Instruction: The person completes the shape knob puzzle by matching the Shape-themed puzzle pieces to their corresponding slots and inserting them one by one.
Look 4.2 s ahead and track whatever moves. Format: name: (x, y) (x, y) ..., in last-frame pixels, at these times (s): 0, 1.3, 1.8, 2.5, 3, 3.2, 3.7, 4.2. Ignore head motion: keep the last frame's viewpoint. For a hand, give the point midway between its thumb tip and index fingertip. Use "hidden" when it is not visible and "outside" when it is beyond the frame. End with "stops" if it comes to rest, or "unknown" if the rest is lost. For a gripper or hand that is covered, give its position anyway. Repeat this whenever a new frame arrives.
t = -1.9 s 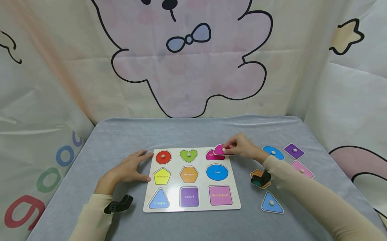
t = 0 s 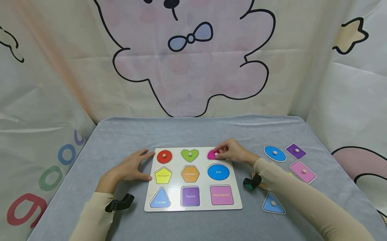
right hand: (217, 155) (233, 149) (246, 146) (264, 153) (281, 169) (285, 172) (289, 178) (293, 180)

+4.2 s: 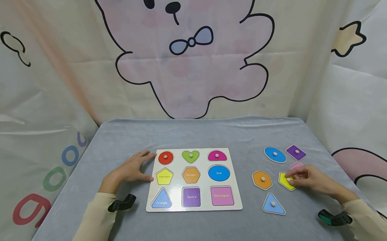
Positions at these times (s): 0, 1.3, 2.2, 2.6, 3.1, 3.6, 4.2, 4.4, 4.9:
yellow pentagon puzzle piece: (288, 180) (267, 163) (248, 157) (241, 157) (233, 154) (224, 153) (218, 153) (217, 153) (214, 153)
right hand: (293, 181) (272, 164) (252, 158) (244, 158) (236, 156) (228, 154) (221, 154) (219, 154) (217, 154)

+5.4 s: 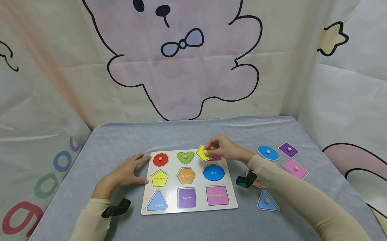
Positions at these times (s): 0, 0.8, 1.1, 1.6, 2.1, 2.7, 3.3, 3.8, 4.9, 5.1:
yellow pentagon puzzle piece: (205, 153) (192, 157) (186, 158) (181, 162) (175, 165) (166, 172) (162, 176) (159, 178) stops
right hand: (207, 154) (195, 158) (189, 160) (182, 163) (177, 167) (168, 173) (163, 177) (160, 179) stops

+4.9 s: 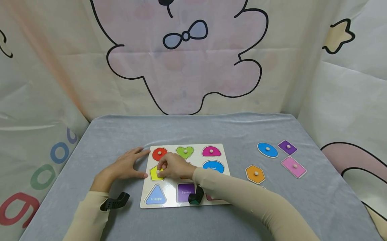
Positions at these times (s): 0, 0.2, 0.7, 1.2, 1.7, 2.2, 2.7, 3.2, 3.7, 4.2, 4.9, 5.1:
right hand: (160, 175) (159, 175) (160, 172) (166, 172) (175, 173) (185, 173) (196, 171) (204, 166) (215, 165) (227, 164) (244, 163) (249, 164)

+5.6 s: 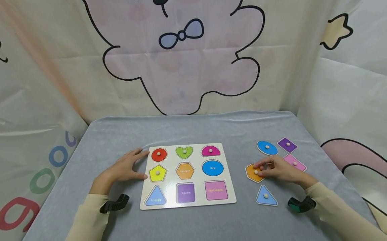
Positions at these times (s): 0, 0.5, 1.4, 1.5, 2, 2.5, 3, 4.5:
orange hexagon puzzle piece: (255, 173) (255, 174) (249, 167) (247, 167) (236, 164) (224, 162) (217, 164) (197, 167)
right hand: (259, 172) (259, 174) (253, 169) (252, 167) (240, 166) (228, 164) (220, 165) (202, 168)

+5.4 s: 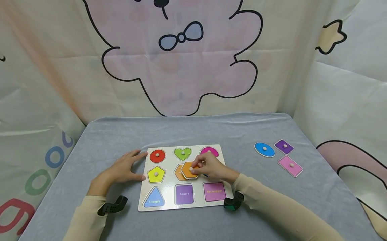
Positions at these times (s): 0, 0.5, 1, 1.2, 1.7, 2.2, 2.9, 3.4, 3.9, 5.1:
right hand: (193, 172) (189, 172) (187, 173) (186, 174) (185, 174) (185, 174) (185, 175) (185, 174) (188, 171) (224, 156)

